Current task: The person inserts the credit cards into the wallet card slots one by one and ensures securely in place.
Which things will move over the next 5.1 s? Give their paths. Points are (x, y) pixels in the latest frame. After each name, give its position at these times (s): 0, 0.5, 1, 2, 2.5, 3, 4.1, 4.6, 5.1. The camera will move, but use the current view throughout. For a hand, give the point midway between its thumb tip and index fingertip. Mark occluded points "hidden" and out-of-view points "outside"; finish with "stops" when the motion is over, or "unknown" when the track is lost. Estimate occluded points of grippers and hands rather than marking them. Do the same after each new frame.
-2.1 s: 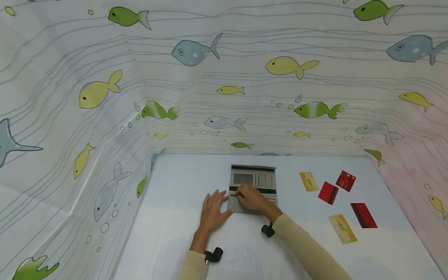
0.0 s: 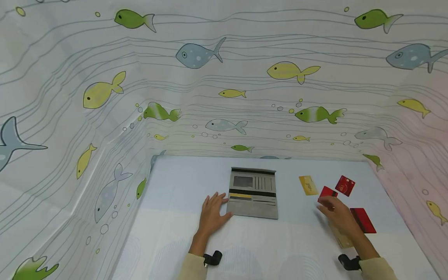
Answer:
gold credit card: (342, 236) (342, 236) (342, 232) (342, 232) (341, 231) (338, 227) (285, 201) (265, 194) (252, 192)
right hand: (315, 205) (338, 224) (344, 237) (343, 241) (344, 237) (344, 230) (288, 203) (269, 194) (255, 191)

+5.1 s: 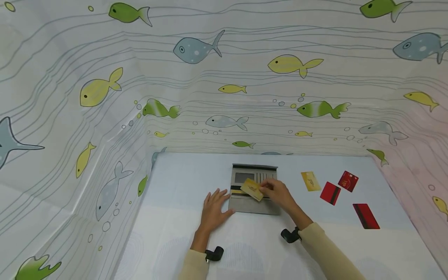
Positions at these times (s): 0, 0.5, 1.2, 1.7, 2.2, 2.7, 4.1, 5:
gold credit card: (253, 190) (244, 187) (241, 191) (242, 192) (242, 191) (242, 192) (240, 194) (239, 196)
right hand: (256, 188) (246, 186) (242, 188) (243, 189) (241, 189) (242, 190) (236, 194) (235, 196)

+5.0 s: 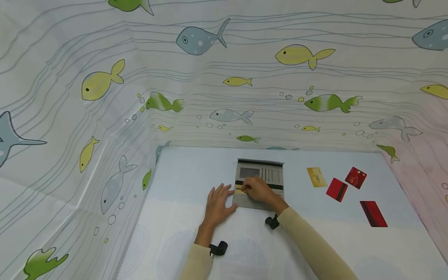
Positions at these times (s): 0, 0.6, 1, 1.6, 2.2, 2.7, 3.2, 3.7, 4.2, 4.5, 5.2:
left hand: (231, 198) (232, 199) (232, 199) (234, 194) (238, 194) (238, 195) (238, 196) (241, 184) (244, 185) (238, 182) (237, 186)
right hand: (239, 192) (240, 192) (239, 193) (266, 192) (277, 201) (281, 203) (284, 203) (301, 201) (339, 201) (368, 212) (379, 225)

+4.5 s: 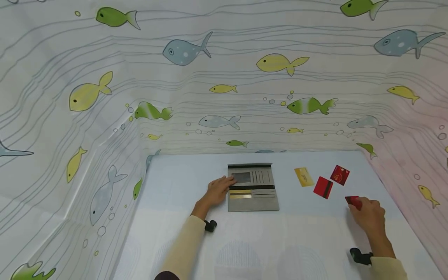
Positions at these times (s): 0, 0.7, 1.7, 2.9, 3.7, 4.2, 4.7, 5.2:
red card with black stripe: (357, 205) (359, 205) (354, 203) (294, 178) (269, 176) (264, 179) (263, 181) (262, 182)
right hand: (352, 206) (363, 218) (364, 207) (299, 176) (271, 174) (265, 175) (264, 176) (263, 178)

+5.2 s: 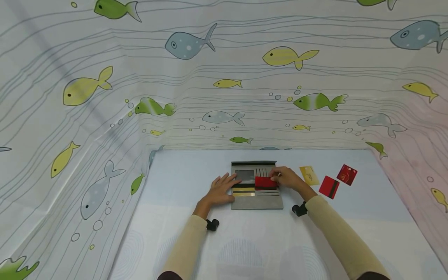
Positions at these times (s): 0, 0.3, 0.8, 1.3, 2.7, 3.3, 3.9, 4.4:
right hand: (267, 179) (267, 179) (267, 181) (267, 182) (260, 187) (262, 188) stops

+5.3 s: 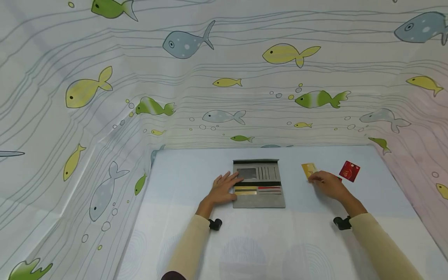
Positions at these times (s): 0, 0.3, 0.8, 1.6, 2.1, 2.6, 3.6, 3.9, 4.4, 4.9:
red card with black stripe: (335, 183) (331, 184) (331, 184) (333, 185) (339, 186) (325, 183) (277, 180) (272, 182) (269, 184) (270, 185)
right hand: (308, 181) (328, 186) (330, 190) (328, 186) (341, 186) (330, 181) (279, 177) (275, 178) (270, 179) (270, 180)

